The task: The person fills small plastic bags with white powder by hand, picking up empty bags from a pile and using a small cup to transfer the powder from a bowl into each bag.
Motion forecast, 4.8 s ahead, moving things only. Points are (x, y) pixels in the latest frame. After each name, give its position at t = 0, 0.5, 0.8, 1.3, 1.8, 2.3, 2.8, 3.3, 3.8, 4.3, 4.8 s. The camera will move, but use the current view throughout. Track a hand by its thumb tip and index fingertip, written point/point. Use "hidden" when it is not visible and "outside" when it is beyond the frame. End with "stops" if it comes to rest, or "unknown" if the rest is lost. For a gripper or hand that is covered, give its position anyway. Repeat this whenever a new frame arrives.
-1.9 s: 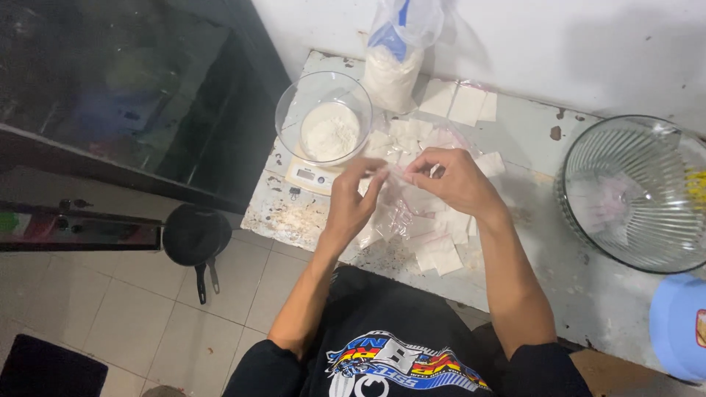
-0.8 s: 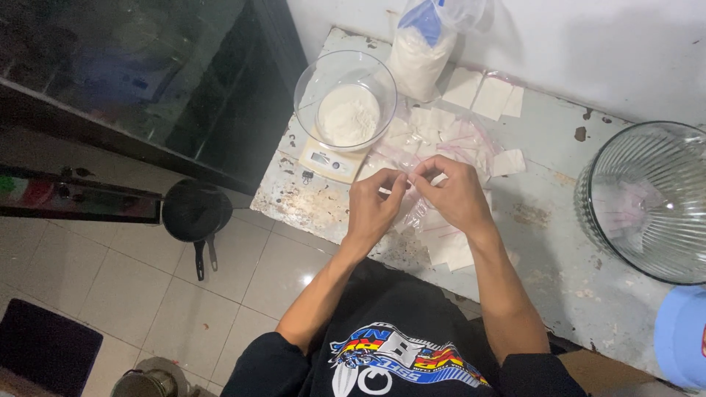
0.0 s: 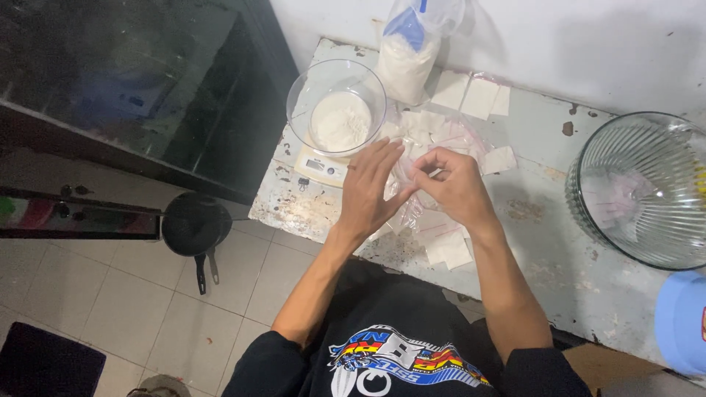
small clear zip bag: (405, 174) (381, 162) (358, 152) (337, 126) (314, 90) (319, 94) (305, 91) (324, 100) (331, 93) stops
left hand: (417, 183)/(403, 148) (395, 174)/(379, 142) (374, 163)/(361, 133) (353, 136)/(344, 107) (285, 88)/(317, 72) (257, 80)/(297, 67) (225, 65)/(287, 55) (273, 51)/(335, 72) (264, 56)/(307, 44) (322, 98)/(321, 92) (321, 97)/(323, 93)
right hand: (412, 178)/(413, 170) (390, 165)/(391, 156) (367, 154)/(358, 149) (344, 122)/(345, 116) (331, 89)/(331, 85) (345, 101)/(340, 94) (352, 98)/(344, 92) (347, 108)/(338, 102) (349, 100)/(348, 100) (349, 99)/(349, 95) (344, 106)/(344, 100)

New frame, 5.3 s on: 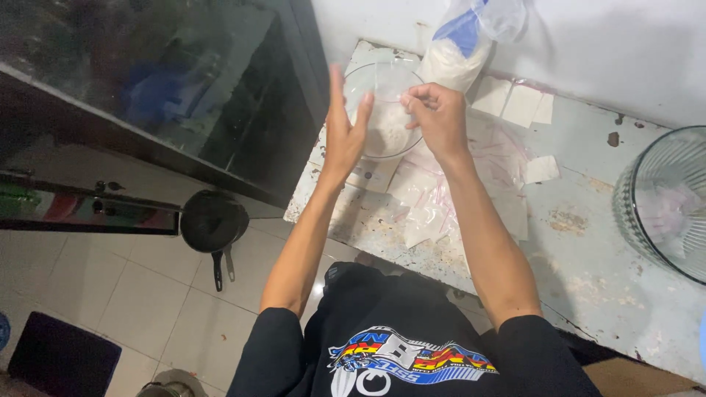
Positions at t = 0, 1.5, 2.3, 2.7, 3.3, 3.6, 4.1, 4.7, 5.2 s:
small clear zip bag: (389, 86) (387, 91) (385, 92) (387, 93) (390, 96) (390, 98) stops
left hand: (371, 97)/(335, 64) (371, 101)/(375, 100) (366, 103)/(370, 103) (371, 105)/(374, 103) (378, 114)/(369, 87) (383, 119)/(387, 111) (382, 115)/(384, 111) (377, 110)/(376, 113) (365, 111)/(368, 118)
right hand: (403, 100)/(404, 97) (405, 103)/(407, 93) (402, 113)/(417, 76) (402, 115)/(415, 78) (408, 108)/(411, 108) (406, 109)/(408, 106) (405, 111)/(406, 105) (406, 110)/(408, 97) (403, 117)/(413, 87)

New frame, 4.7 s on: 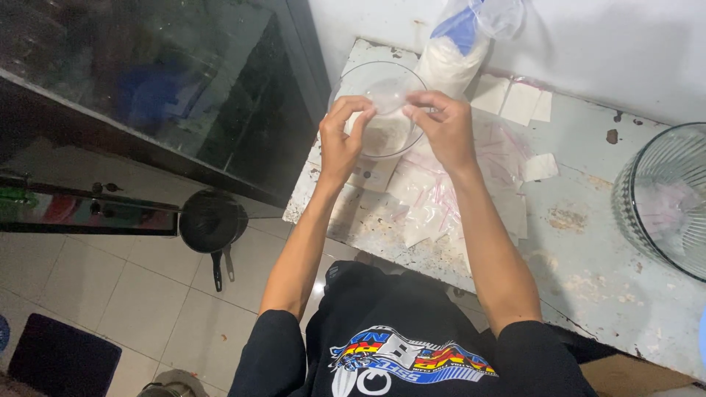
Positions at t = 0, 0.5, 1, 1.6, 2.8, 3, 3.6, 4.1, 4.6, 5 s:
small clear zip bag: (388, 96) (384, 100) (388, 97) (388, 97) (387, 98) (388, 103) (388, 99) (405, 108) (600, 126) (700, 198)
left hand: (375, 108)/(375, 112) (364, 110)/(367, 117) (365, 110)/(368, 118) (364, 107)/(353, 87) (370, 112)/(370, 113) (370, 112)/(374, 116) (372, 113)/(372, 113) (395, 117)/(395, 116) (492, 154)/(493, 145) (507, 206)/(502, 202)
right hand: (405, 109)/(407, 95) (402, 116)/(411, 85) (413, 110)/(421, 89) (400, 109)/(407, 108) (410, 111)/(416, 93) (404, 119)/(421, 78) (412, 112)/(419, 94) (413, 118)/(416, 118) (592, 143)/(592, 142) (703, 212)/(703, 204)

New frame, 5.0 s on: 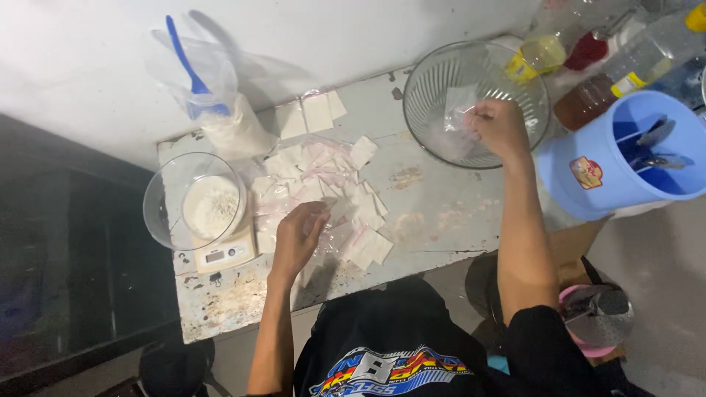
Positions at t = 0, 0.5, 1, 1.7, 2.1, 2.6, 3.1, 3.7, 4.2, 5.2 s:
small clear zip bag: hidden hidden hidden hidden hidden hidden (292, 196) (294, 192) (282, 212) (252, 212)
left hand: (328, 214)/(326, 212) (325, 219)/(324, 215) (316, 224)/(311, 213) (322, 233)/(317, 221) (318, 238)/(314, 225) (317, 242)/(313, 229) (285, 210)/(299, 207) (270, 187)/(291, 169) (275, 212)/(287, 205) (238, 205)/(250, 198)
right hand: (469, 118)/(467, 112) (471, 113)/(477, 102) (366, 156)/(360, 149) (312, 184)/(310, 173) (313, 182)/(311, 179) (313, 201)/(312, 186) (306, 190)/(301, 179) (304, 206)/(295, 196) (284, 202)/(283, 201) (251, 203)/(249, 199)

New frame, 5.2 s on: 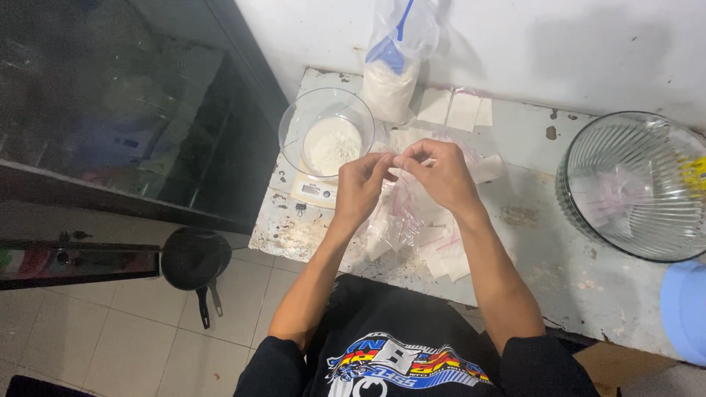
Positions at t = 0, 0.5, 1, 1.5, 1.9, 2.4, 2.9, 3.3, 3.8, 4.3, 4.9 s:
small clear zip bag: (396, 170) (393, 172) (384, 172) (357, 143) (356, 143) (348, 149) (315, 131) (303, 131) (302, 129) (315, 131) (327, 127)
left hand: (392, 157)/(402, 157) (391, 156)/(397, 162) (384, 166)/(380, 175) (375, 153)/(350, 123) (370, 153)/(354, 125) (359, 152)/(350, 132) (287, 132)/(318, 123) (238, 126)/(270, 105) (227, 106)/(272, 90) (262, 96)/(316, 99) (283, 134)/(290, 102)
right hand: (399, 161)/(399, 157) (396, 165)/(396, 161) (394, 152)/(399, 150) (374, 142)/(371, 134) (368, 146)/(358, 135) (358, 147)/(355, 134) (319, 123)/(319, 115) (318, 133)/(318, 127) (337, 140)/(332, 130) (338, 141)/(329, 140) (342, 123)/(342, 118)

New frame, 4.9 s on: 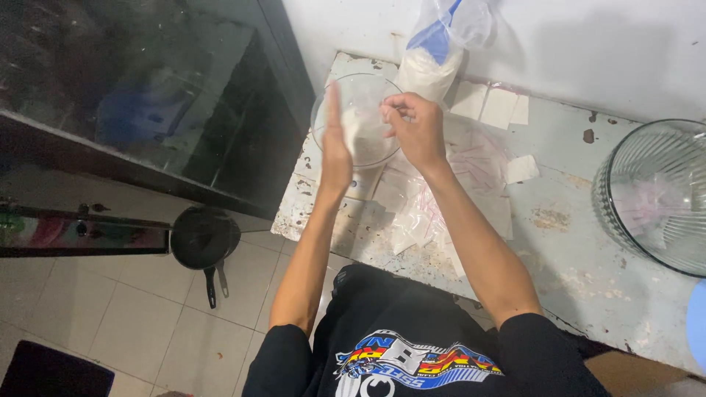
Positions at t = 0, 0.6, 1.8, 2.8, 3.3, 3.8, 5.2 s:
left hand: (329, 117)/(335, 85) (363, 124)/(365, 110) (360, 125)/(364, 123) (354, 123)/(358, 120) (357, 124)/(361, 121) (360, 122)/(362, 118) (351, 122)/(357, 127)
right hand: (384, 111)/(384, 105) (390, 111)/(388, 106) (377, 131)/(376, 126) (384, 140)/(404, 81) (386, 127)/(385, 116) (393, 118)/(391, 115) (388, 126)/(399, 104)

